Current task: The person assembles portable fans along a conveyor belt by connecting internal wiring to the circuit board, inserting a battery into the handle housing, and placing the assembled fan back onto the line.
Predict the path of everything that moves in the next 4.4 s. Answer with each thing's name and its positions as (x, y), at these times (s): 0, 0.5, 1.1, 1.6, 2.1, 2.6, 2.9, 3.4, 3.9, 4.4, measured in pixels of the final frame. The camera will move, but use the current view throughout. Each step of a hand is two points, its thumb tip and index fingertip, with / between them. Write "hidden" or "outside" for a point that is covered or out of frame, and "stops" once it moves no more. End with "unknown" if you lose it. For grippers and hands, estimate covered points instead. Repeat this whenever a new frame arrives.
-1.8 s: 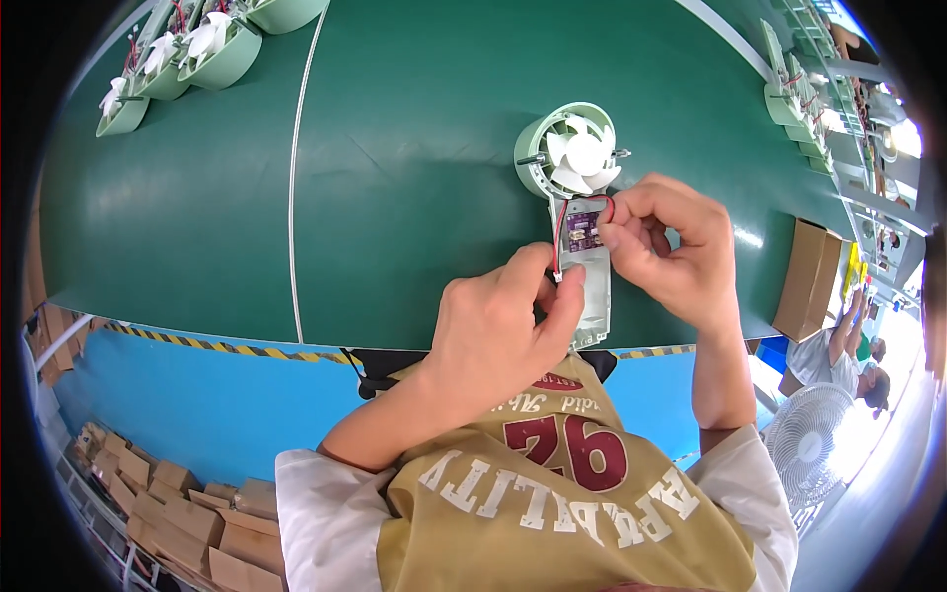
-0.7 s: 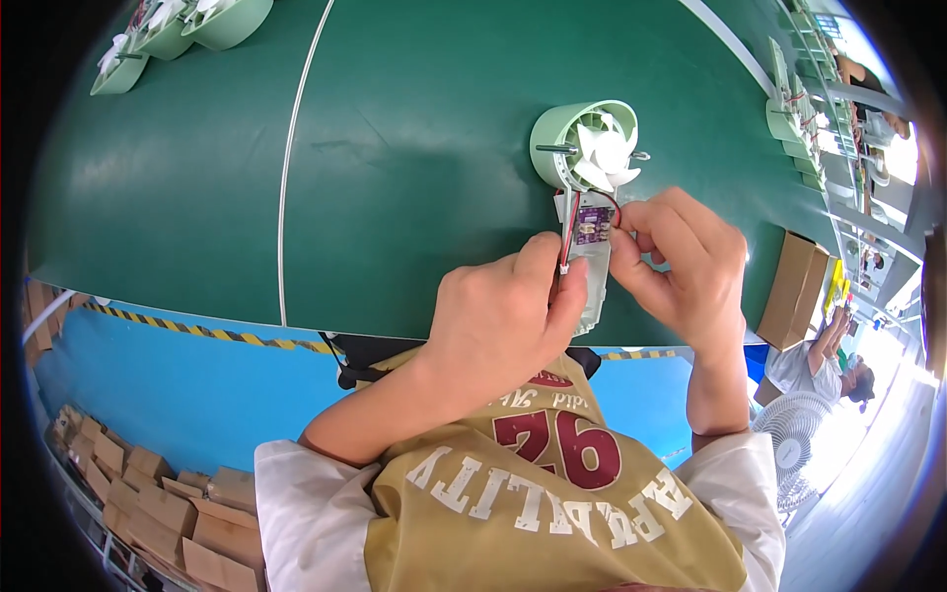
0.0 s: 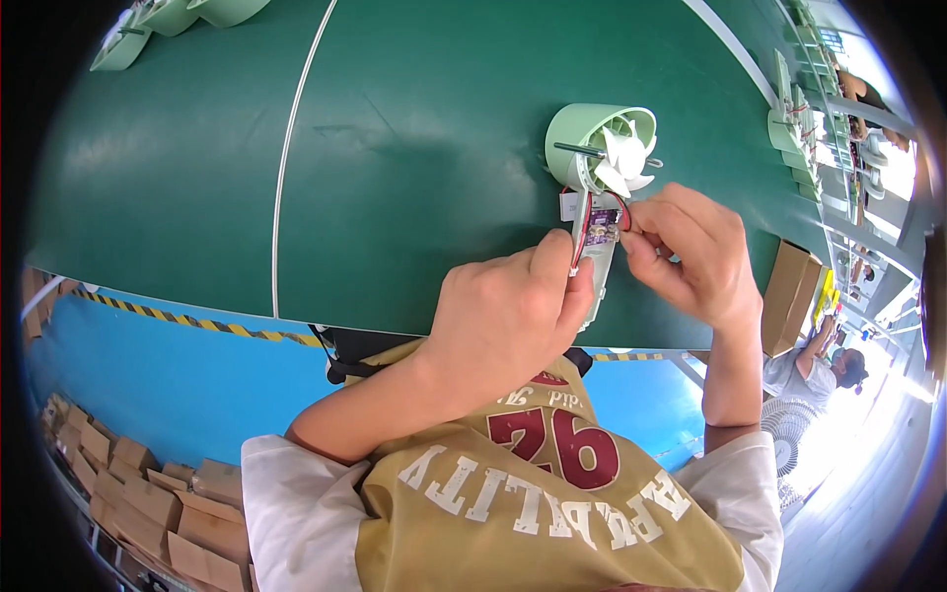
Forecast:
mint green handheld fan with open handle: (598, 206) (592, 204) (585, 195) (586, 195) (587, 197) (582, 195) (583, 192) (588, 193) (593, 194) (616, 178)
left hand: (582, 270)/(554, 277) (577, 268)/(550, 271) (559, 284)/(552, 253) (555, 269)/(559, 255) (566, 269)/(565, 242) (555, 267)/(548, 237) (562, 270)/(545, 241) (554, 261)/(548, 230) (556, 262)/(543, 242) (596, 243)/(572, 240)
right hand: (634, 234)/(637, 222) (627, 234)/(630, 220) (616, 267)/(611, 256) (585, 260)/(573, 258) (594, 263)/(583, 254) (587, 229)/(594, 216) (588, 223)/(599, 215) (596, 218)/(606, 211) (611, 252)/(594, 217) (803, 281)/(807, 279)

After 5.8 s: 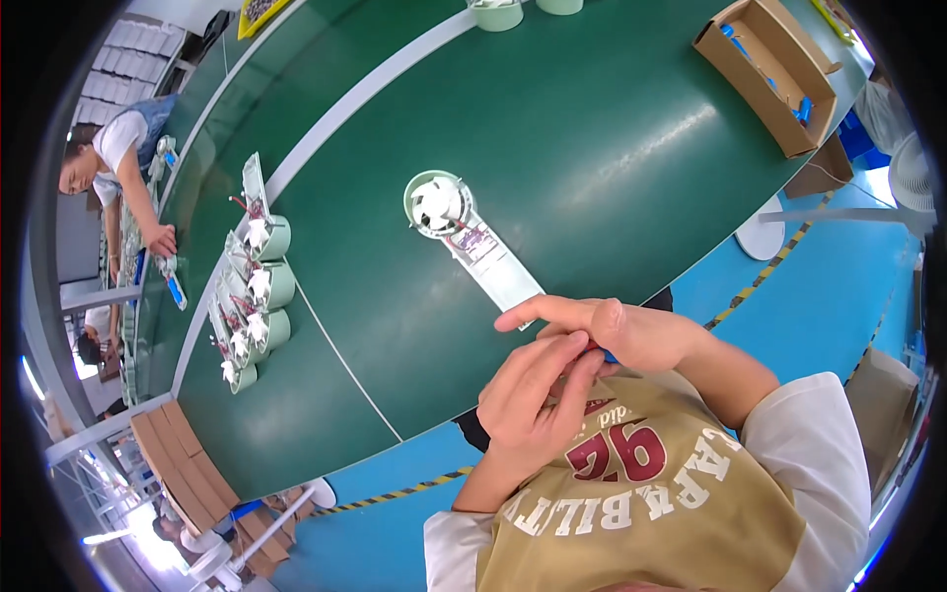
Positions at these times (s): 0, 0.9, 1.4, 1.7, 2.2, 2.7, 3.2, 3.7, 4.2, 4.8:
mint green handheld fan with open handle: (463, 234) (463, 234) (463, 234) (463, 234) (475, 235) (476, 236) (476, 235) (476, 239) (480, 235) (484, 254)
blue cylindrical battery: (605, 355) (600, 327) (596, 304) (587, 283) (548, 208) (538, 218) (545, 239) (551, 258) (556, 275) (579, 282)
left hand: (589, 351)/(577, 331) (555, 353)/(539, 337) (564, 349)/(546, 336) (564, 340)/(519, 320) (531, 284)/(519, 303) (528, 284)/(522, 303) (525, 283)/(520, 303) (523, 294)/(521, 305) (513, 292)/(512, 275) (518, 305)/(524, 291)
right hand: (598, 297)/(509, 327) (569, 354)/(556, 347) (573, 342)/(565, 335) (572, 319)/(566, 313) (530, 227)/(516, 225) (522, 222)/(506, 226) (521, 227)/(508, 230) (534, 260)/(509, 246) (581, 282)/(549, 238) (594, 308)/(582, 274)

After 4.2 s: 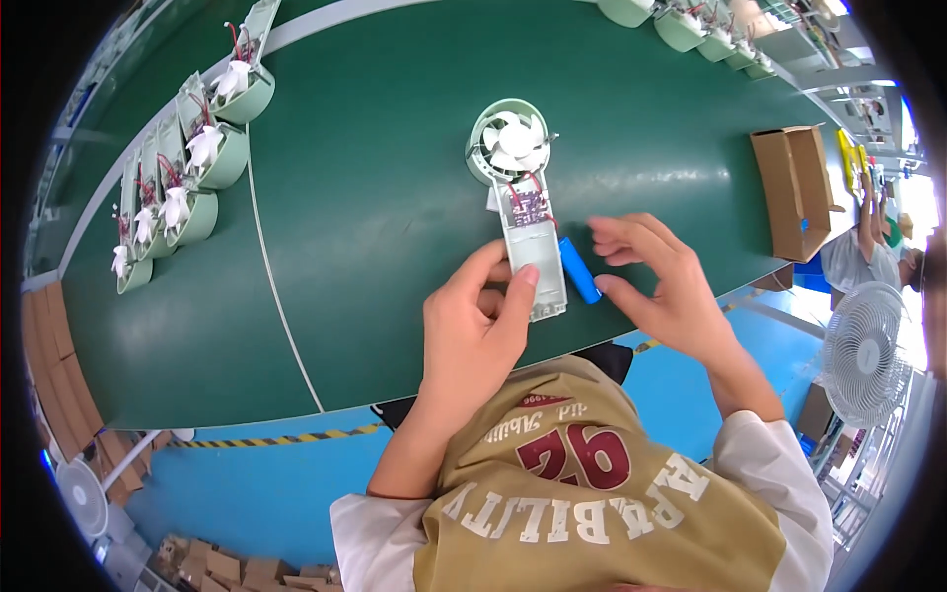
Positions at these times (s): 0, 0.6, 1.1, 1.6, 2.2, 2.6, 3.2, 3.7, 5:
mint green handheld fan with open handle: (522, 194) (514, 216) (522, 222) (524, 227) (531, 260) (530, 261) (537, 260) (532, 257) (523, 279)
blue cylindrical battery: (579, 269) (593, 285) (554, 285) (548, 283) (551, 323) (550, 326) (563, 324) hidden (542, 336)
left hand: (530, 271)/(527, 251) (529, 286)/(529, 273) (542, 291)/(539, 278) (537, 290)/(540, 287) (514, 277)/(497, 259) (514, 258)/(499, 261) (515, 261)/(500, 263) (478, 292)/(508, 253) (510, 293)/(499, 282)
right hand: (599, 286)/(590, 230) (600, 316)/(601, 278) (561, 315)/(566, 278) (567, 313)/(566, 278) (539, 288)/(542, 257) (534, 286)/(534, 269) (539, 278)/(549, 262) (539, 272)/(556, 253) (546, 286)/(552, 244)

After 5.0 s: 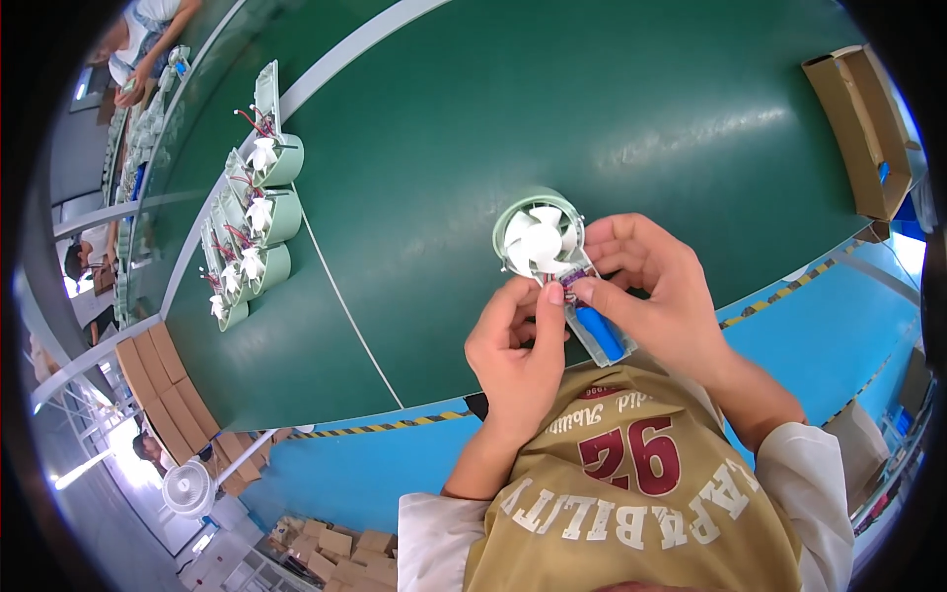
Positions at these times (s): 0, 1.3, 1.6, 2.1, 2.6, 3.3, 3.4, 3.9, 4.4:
mint green handheld fan with open handle: (570, 277) outside outside outside hidden hidden hidden hidden hidden
blue cylindrical battery: (598, 332) outside outside outside hidden hidden hidden hidden hidden
mint green handheld fan with open handle: hidden outside outside (634, 66) (610, 245) (605, 243) (605, 244) (611, 243) (614, 241)
left hand: (555, 293)/(546, 282) outside outside (606, 128)/(573, 61) (548, 227)/(626, 200) (640, 289)/(627, 278) (637, 286)/(623, 278) (644, 310)/(606, 289) (635, 296)/(611, 310)
right hand: (584, 287)/(592, 239) (618, 176)/(627, 161) (618, 171)/(626, 159) (711, 205)/(714, 192) (656, 245)/(647, 248) (642, 261)/(644, 270) (642, 261)/(645, 269) (660, 250)/(656, 241) (653, 246)/(654, 238)

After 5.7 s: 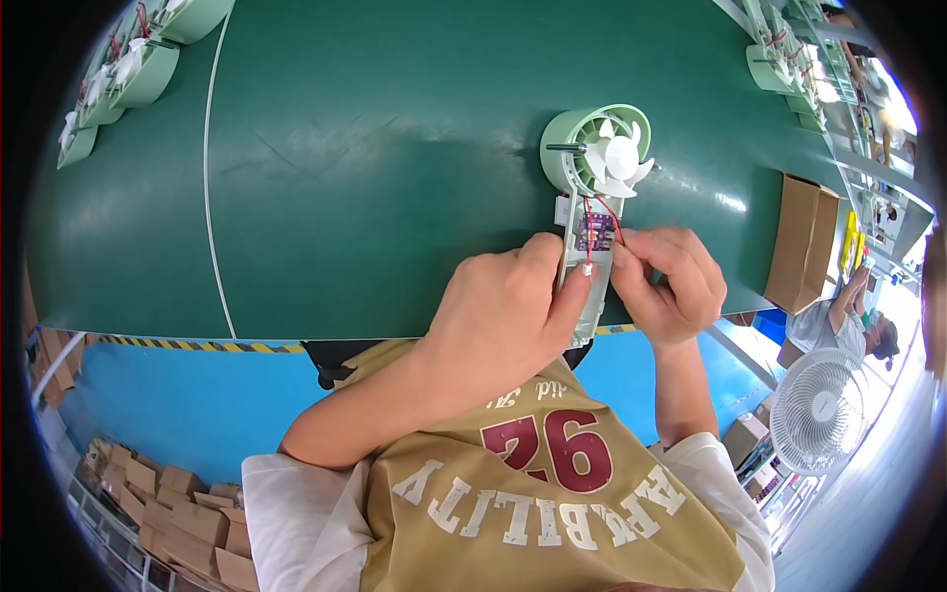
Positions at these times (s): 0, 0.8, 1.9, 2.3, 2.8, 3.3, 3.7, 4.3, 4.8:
left hand: (584, 275)/(549, 281) (582, 274)/(548, 285) (584, 273)/(617, 245) (588, 260)/(588, 246) (590, 258)/(584, 248) (578, 256)/(571, 247) (581, 274)/(547, 226) (576, 273)/(549, 281) (587, 281)/(567, 249)
right hand: (617, 238)/(630, 235) (619, 240)/(629, 234) (622, 263)/(618, 251) (618, 250)/(605, 245) (615, 241)/(592, 245) (607, 230)/(591, 249) (605, 242)/(591, 239) (623, 242)/(626, 231) (635, 235)/(627, 239)

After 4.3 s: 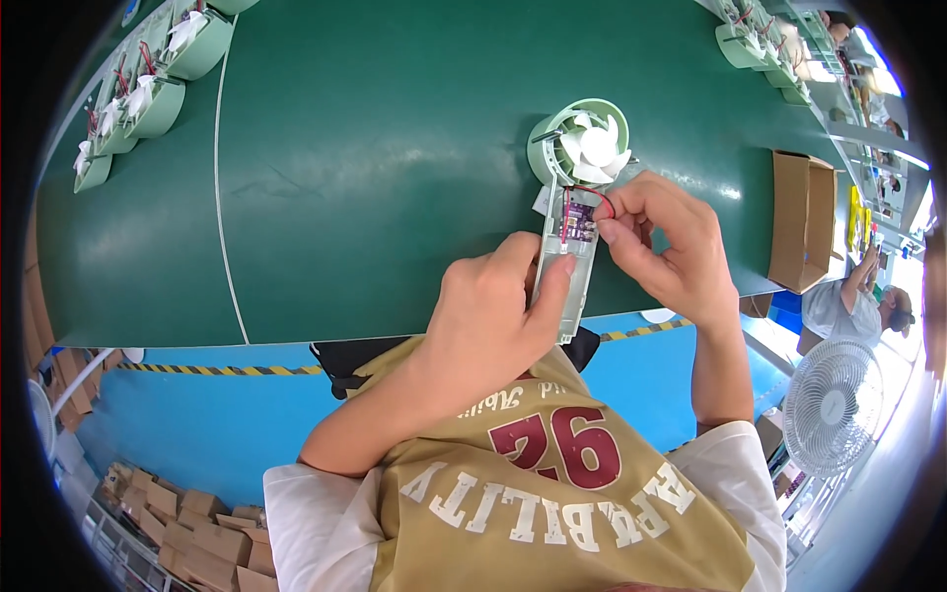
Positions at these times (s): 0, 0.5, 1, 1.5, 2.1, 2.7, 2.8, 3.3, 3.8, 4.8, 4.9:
left hand: (563, 264)/(539, 274) (571, 268)/(548, 238) (572, 250)/(571, 240) (575, 268)/(541, 249) (567, 266)/(538, 275) (567, 261)/(543, 278) (571, 260)/(549, 279) (569, 264)/(548, 269) (579, 271)/(551, 261) (554, 256)/(560, 239) (564, 259)/(566, 237)
right hand: (608, 230)/(609, 219) (618, 221)/(611, 227) (601, 235)/(585, 237) (608, 220)/(604, 221) (606, 224)/(613, 214) (604, 224)/(612, 221) (605, 224)/(612, 223) (604, 215)/(596, 209) (610, 198)/(570, 215) (584, 241)/(567, 239) (585, 242)/(568, 241)

